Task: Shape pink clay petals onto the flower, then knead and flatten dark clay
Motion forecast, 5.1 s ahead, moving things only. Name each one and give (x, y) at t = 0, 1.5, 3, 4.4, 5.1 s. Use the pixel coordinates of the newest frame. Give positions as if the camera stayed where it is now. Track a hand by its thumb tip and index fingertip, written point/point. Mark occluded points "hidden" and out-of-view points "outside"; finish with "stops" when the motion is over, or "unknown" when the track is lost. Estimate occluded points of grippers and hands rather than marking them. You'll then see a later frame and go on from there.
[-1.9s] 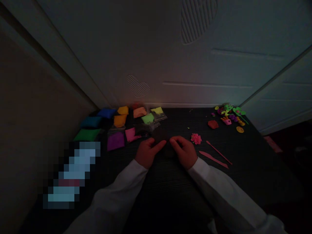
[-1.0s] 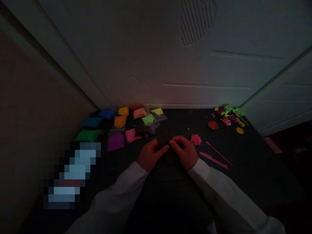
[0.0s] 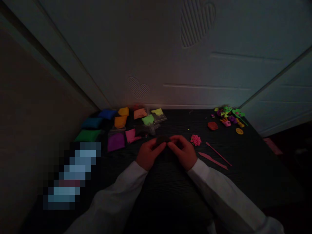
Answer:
dark brown clay piece: (164, 142) (167, 152) (165, 151) (160, 152) (160, 152)
left hand: (166, 144)/(167, 140) (168, 146)/(169, 146) (166, 145)/(165, 141) (159, 139)/(163, 139) (164, 143)/(165, 142)
right hand: (169, 144)/(170, 140) (172, 142)/(170, 141) (170, 145)/(168, 142) (163, 153)/(161, 153) (163, 152)/(162, 153)

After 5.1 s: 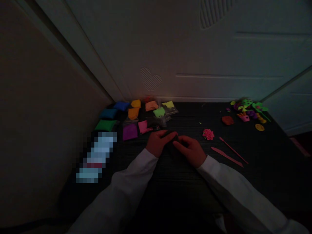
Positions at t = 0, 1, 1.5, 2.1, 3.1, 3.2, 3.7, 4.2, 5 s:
dark brown clay piece: (172, 143) (171, 136) (170, 134) (173, 133) (178, 135) (178, 132) (177, 141) (177, 144) (183, 147)
left hand: (175, 134)/(176, 134) (174, 134)/(174, 132) (173, 133)/(173, 131) (171, 130)/(171, 129) (174, 138)/(171, 134) (173, 136)/(170, 130) (171, 138)/(170, 136) (168, 139)/(170, 132) (178, 137)/(176, 131)
right hand: (174, 143)/(173, 144) (176, 142)/(174, 140) (176, 141)/(176, 140) (180, 137)/(181, 136) (182, 137)/(186, 133) (183, 136)/(186, 130) (185, 140)/(183, 138) (185, 146)/(185, 140) (226, 117)/(228, 112)

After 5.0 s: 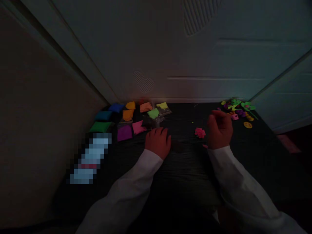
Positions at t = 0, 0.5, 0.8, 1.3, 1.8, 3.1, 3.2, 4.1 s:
dark brown clay piece: (175, 146) (174, 152) (170, 156) (170, 156) (172, 149) (162, 147) (162, 148) (172, 157)
left hand: (171, 137)/(170, 130) (168, 143)/(167, 137) (107, 79)/(105, 72) (132, 124)/(133, 119) (168, 144)/(167, 140) (156, 136)/(161, 132) (156, 136)/(161, 132) (170, 140)/(175, 133)
right hand: (214, 116)/(215, 112) outside unknown

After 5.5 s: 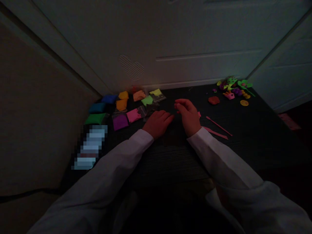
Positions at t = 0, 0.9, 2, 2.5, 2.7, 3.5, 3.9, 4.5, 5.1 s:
dark brown clay piece: (169, 132) (167, 133) (168, 141) (165, 141) (166, 141) (164, 133) (162, 133) (161, 134) (159, 131)
left hand: (170, 122)/(175, 117) (171, 122)/(177, 118) (179, 140)/(184, 140) (157, 127)/(158, 124) (159, 140)/(159, 134) (158, 128)/(157, 126) (157, 130)/(154, 131) (157, 131)/(157, 128) (154, 126)/(153, 125)
right hand: (178, 104)/(176, 102) (177, 106)/(175, 103) (181, 103)/(179, 100) (169, 113)/(167, 113) (169, 114)/(166, 114) (161, 120)/(165, 122) (158, 123)/(164, 126) (160, 125)/(160, 123) (159, 128)/(160, 129)

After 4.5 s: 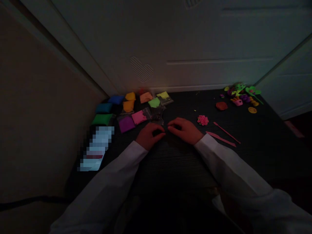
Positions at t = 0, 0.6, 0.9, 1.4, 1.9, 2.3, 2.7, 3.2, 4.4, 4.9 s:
dark brown clay piece: (169, 138) (168, 135) (168, 134) (168, 135) (168, 134) (169, 134) (169, 133) (167, 126) (192, 75) (175, 87)
left hand: (165, 134)/(164, 131) (163, 129)/(161, 128) (162, 129)/(162, 126) (163, 131)/(160, 132) (163, 133)/(162, 133) (167, 136)/(167, 132) (166, 134)/(166, 132) (167, 128)/(167, 123) unknown
right hand: (169, 129)/(168, 127) (168, 132)/(168, 133) (168, 132)/(168, 132) (168, 132)/(168, 131) (168, 132)/(167, 131) (168, 130)/(167, 129) (168, 129)/(167, 127) (171, 124)/(171, 121) unknown

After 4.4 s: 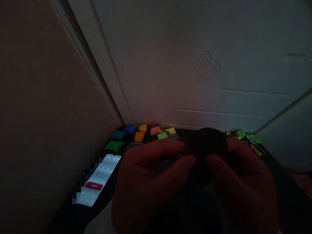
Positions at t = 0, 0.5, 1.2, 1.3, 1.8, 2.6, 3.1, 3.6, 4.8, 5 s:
dark brown clay piece: (205, 153) (193, 157) (190, 157) (188, 154) (189, 150) (184, 150) (181, 148) (181, 149) (179, 148) (178, 148)
left hand: (190, 159)/(192, 152) (191, 156)/(196, 144) (187, 152)/(189, 138) (187, 151)/(187, 136) (193, 154)/(196, 139) (187, 144)/(190, 138) (185, 144)/(188, 138) (188, 145)/(190, 141) (184, 142)/(185, 135) (183, 142)/(184, 133)
right hand: (206, 158)/(207, 152) (197, 162)/(198, 154) (199, 159)/(197, 153) (199, 159)/(196, 151) (202, 155)/(200, 147) (185, 164)/(186, 169) (178, 170)/(174, 169) (174, 175)/(168, 174) (171, 181)/(173, 187) (170, 183)/(174, 187)

